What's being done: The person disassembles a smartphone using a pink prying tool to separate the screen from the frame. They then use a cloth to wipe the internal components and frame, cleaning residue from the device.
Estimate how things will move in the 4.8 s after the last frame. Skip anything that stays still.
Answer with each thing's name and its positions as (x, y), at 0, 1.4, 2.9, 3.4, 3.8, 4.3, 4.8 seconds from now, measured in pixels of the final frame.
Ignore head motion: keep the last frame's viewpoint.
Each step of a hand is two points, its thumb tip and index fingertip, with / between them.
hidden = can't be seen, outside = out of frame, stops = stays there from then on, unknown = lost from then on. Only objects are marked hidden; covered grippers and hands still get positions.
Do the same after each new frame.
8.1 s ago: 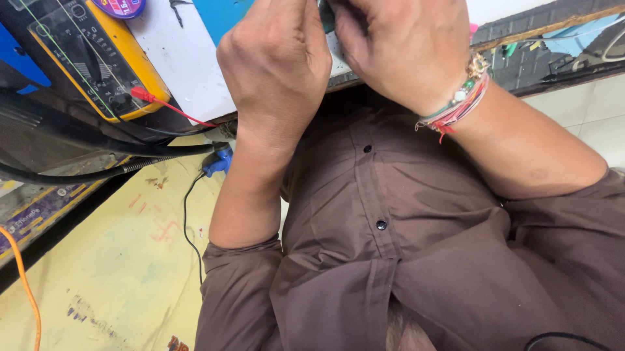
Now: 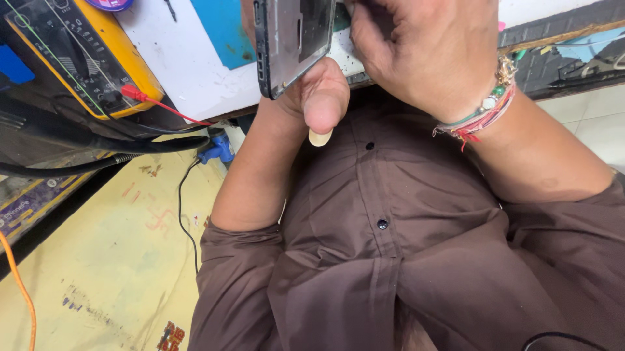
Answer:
smartphone frame: (296, 29) (278, 27) (241, 13) (238, 4) (242, 7) (239, 3) outside
pink prying tool: (501, 26) (506, 12) (508, 30) hidden hidden hidden (449, 46)
left hand: (298, 76)/outside (298, 101)/outside (225, 108)/outside (208, 75)/outside (219, 78)/outside (208, 62)/outside outside
right hand: (372, 11)/(366, 7) (378, 9)/outside (374, 25)/(367, 21) (384, 7)/(369, 3) unknown

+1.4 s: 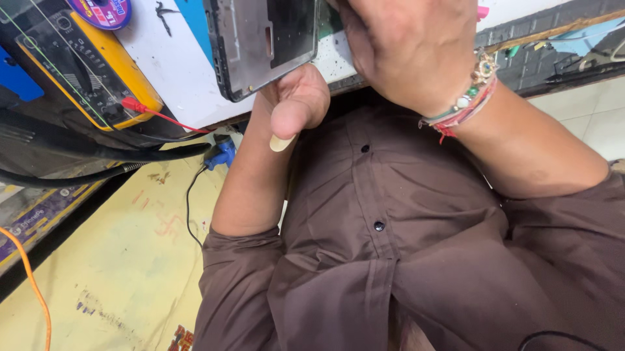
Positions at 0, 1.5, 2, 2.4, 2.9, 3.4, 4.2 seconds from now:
smartphone frame: (266, 34) (228, 22) (227, 13) (230, 16) (228, 12) outside (109, 165)
pink prying tool: (481, 13) (485, 31) hidden hidden hidden (427, 48) outside
left hand: (289, 106)/(291, 4) (218, 116)/outside (200, 84)/outside (212, 86)/(222, 1) (201, 70)/outside (152, 13)/outside (86, 247)/(69, 113)
right hand: (361, 13)/(344, 1) (358, 29)/(350, 26) (367, 11)/(352, 8) unknown

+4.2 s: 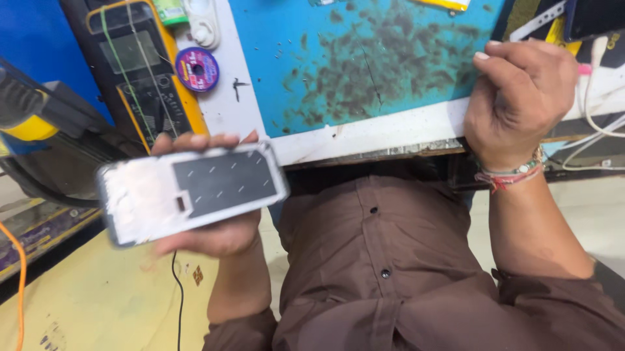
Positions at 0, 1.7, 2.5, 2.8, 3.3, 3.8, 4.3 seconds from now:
smartphone frame: (193, 192) (354, 121) (333, 119) (343, 116) (337, 113) (346, 119) (319, 114)
pink prying tool: (582, 69) (451, 55) (451, 55) (451, 55) hidden hidden hidden
small stained cloth: hidden hidden (316, 111) (360, 101) (333, 107) (409, 84) (464, 83)
left hand: (163, 255)/(173, 150) (355, 156)/(307, 107) (374, 150)/(376, 128) (371, 147)/(369, 127) (370, 150)/(373, 131) (377, 147)/(369, 124) (317, 151)/(313, 82)

